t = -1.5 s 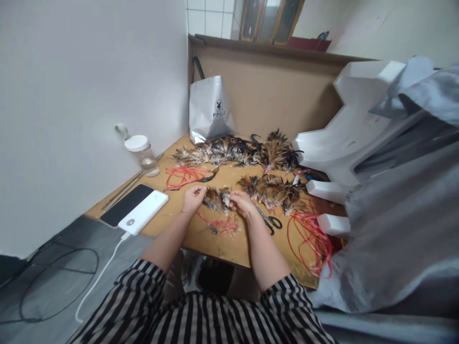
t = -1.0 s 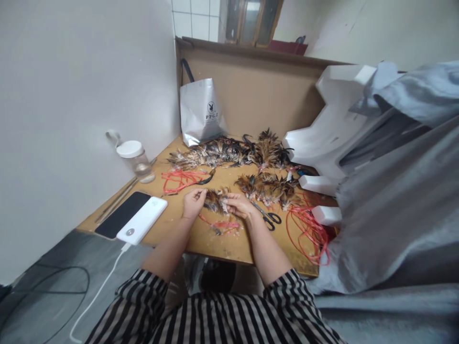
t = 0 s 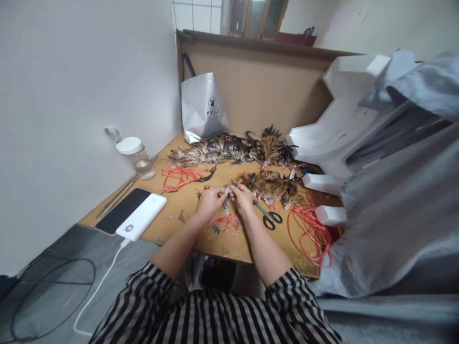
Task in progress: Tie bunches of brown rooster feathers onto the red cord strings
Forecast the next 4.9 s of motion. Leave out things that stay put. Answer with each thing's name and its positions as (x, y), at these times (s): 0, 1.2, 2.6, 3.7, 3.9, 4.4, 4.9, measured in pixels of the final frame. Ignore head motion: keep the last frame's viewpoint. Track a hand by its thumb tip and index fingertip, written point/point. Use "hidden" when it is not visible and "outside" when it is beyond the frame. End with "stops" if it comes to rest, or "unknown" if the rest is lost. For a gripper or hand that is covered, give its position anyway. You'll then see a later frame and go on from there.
small bunch of brown feathers: (228, 191) (230, 190) (229, 187) (228, 188) (228, 188) (226, 187) (221, 182)
right hand: (231, 186)/(233, 189) (232, 185)/(233, 189) (231, 185)/(231, 190) (232, 185)/(235, 191) (231, 186)/(234, 192) (229, 188)/(231, 193) (224, 192)/(225, 184)

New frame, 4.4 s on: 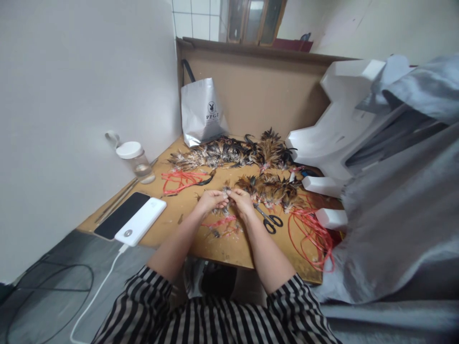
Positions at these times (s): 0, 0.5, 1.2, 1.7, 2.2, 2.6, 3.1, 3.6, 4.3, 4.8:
small bunch of brown feathers: (226, 190) (220, 185) (209, 184) (205, 182) (204, 180) (209, 183) (213, 186) stops
clump of loose brown feathers: (224, 210) (224, 210) (224, 210) (217, 204) stops
short red cord scraps: (223, 223) (223, 223) (223, 223) (223, 223) (231, 234) stops
left hand: (229, 197)/(228, 199) (223, 190)/(223, 189) (211, 190)/(212, 189) (207, 188)/(207, 187) (206, 184)/(206, 183) (211, 190)/(212, 192) (215, 194)/(217, 197) stops
right hand: (229, 192)/(230, 196) (223, 196)/(224, 188) (224, 200)/(223, 198) (222, 204)/(223, 210) (250, 213)/(249, 206) (213, 189)/(212, 189) (216, 190)/(216, 192) stops

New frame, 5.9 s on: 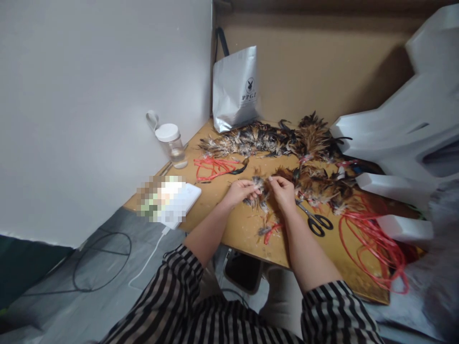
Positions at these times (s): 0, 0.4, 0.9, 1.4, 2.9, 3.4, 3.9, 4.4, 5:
small bunch of brown feathers: (258, 183) (259, 182) (258, 182) (256, 181) (258, 183) (258, 183) (257, 183) (256, 183) (248, 173)
left hand: (258, 187)/(259, 190) (259, 188)/(259, 190) (259, 188)/(259, 190) (257, 187)/(257, 189) (260, 190)/(259, 194) (260, 191)/(259, 193) (259, 192)/(259, 194) (260, 192)/(259, 194) (252, 180)/(251, 183)
right hand: (271, 178)/(268, 183) (269, 180)/(266, 183) (265, 183)/(263, 185) (263, 183)/(261, 183) (260, 185)/(260, 190) (259, 185)/(259, 188) (258, 186)/(259, 190) (258, 186)/(258, 189) (275, 181)/(273, 180)

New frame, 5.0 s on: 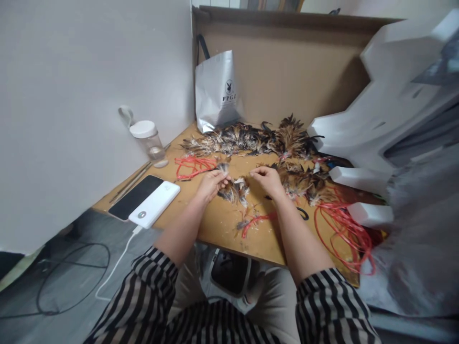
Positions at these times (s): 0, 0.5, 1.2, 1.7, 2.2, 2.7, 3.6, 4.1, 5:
small bunch of brown feathers: (224, 167) (226, 169) (231, 175) (231, 176) (231, 175) (232, 175) (235, 177) (232, 173) (229, 170)
left hand: (227, 174)/(228, 177) (230, 176)/(230, 178) (233, 181)/(235, 180) (233, 182)/(235, 181) (234, 180)/(234, 182) (235, 180)/(235, 182) (239, 186)/(236, 188) (234, 178)/(233, 182) (234, 178)/(232, 182)
right hand: (251, 174)/(250, 174) (243, 180)/(239, 181) (245, 178)/(240, 178) (240, 182)/(236, 180) (239, 186)/(236, 174) (239, 188)/(235, 174) (241, 185)/(238, 171) (242, 177)/(242, 178) (246, 179)/(246, 179)

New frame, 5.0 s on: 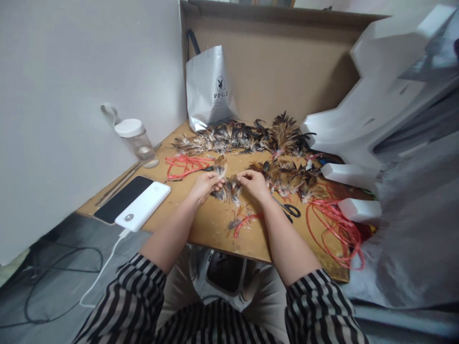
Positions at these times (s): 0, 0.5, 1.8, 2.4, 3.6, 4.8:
right hand: (238, 178)/(237, 178) (238, 185)/(234, 185) (231, 179)/(228, 178) (230, 177)/(231, 183) (230, 176)/(232, 179) (238, 202)/(241, 201)

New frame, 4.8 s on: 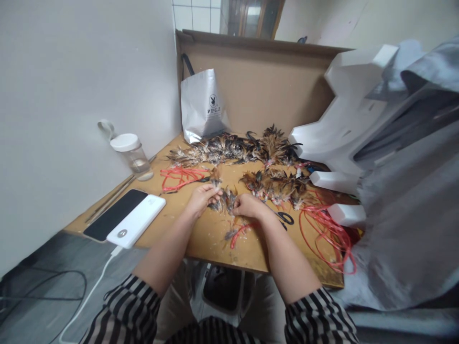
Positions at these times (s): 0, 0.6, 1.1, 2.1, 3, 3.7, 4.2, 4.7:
small bunch of brown feathers: (216, 179) (219, 190) (207, 177) (210, 177) (219, 186) stops
clump of loose brown feathers: (225, 202) (229, 198) (223, 192) (226, 192) hidden hidden hidden hidden
left hand: (220, 189)/(220, 192) (219, 199)/(219, 200) (210, 184)/(211, 183) (213, 188)/(214, 187) (221, 195)/(224, 191) stops
right hand: (233, 212)/(236, 211) (234, 198)/(236, 204) (233, 194)/(232, 195) (231, 200)/(233, 203) (225, 188)/(224, 188) stops

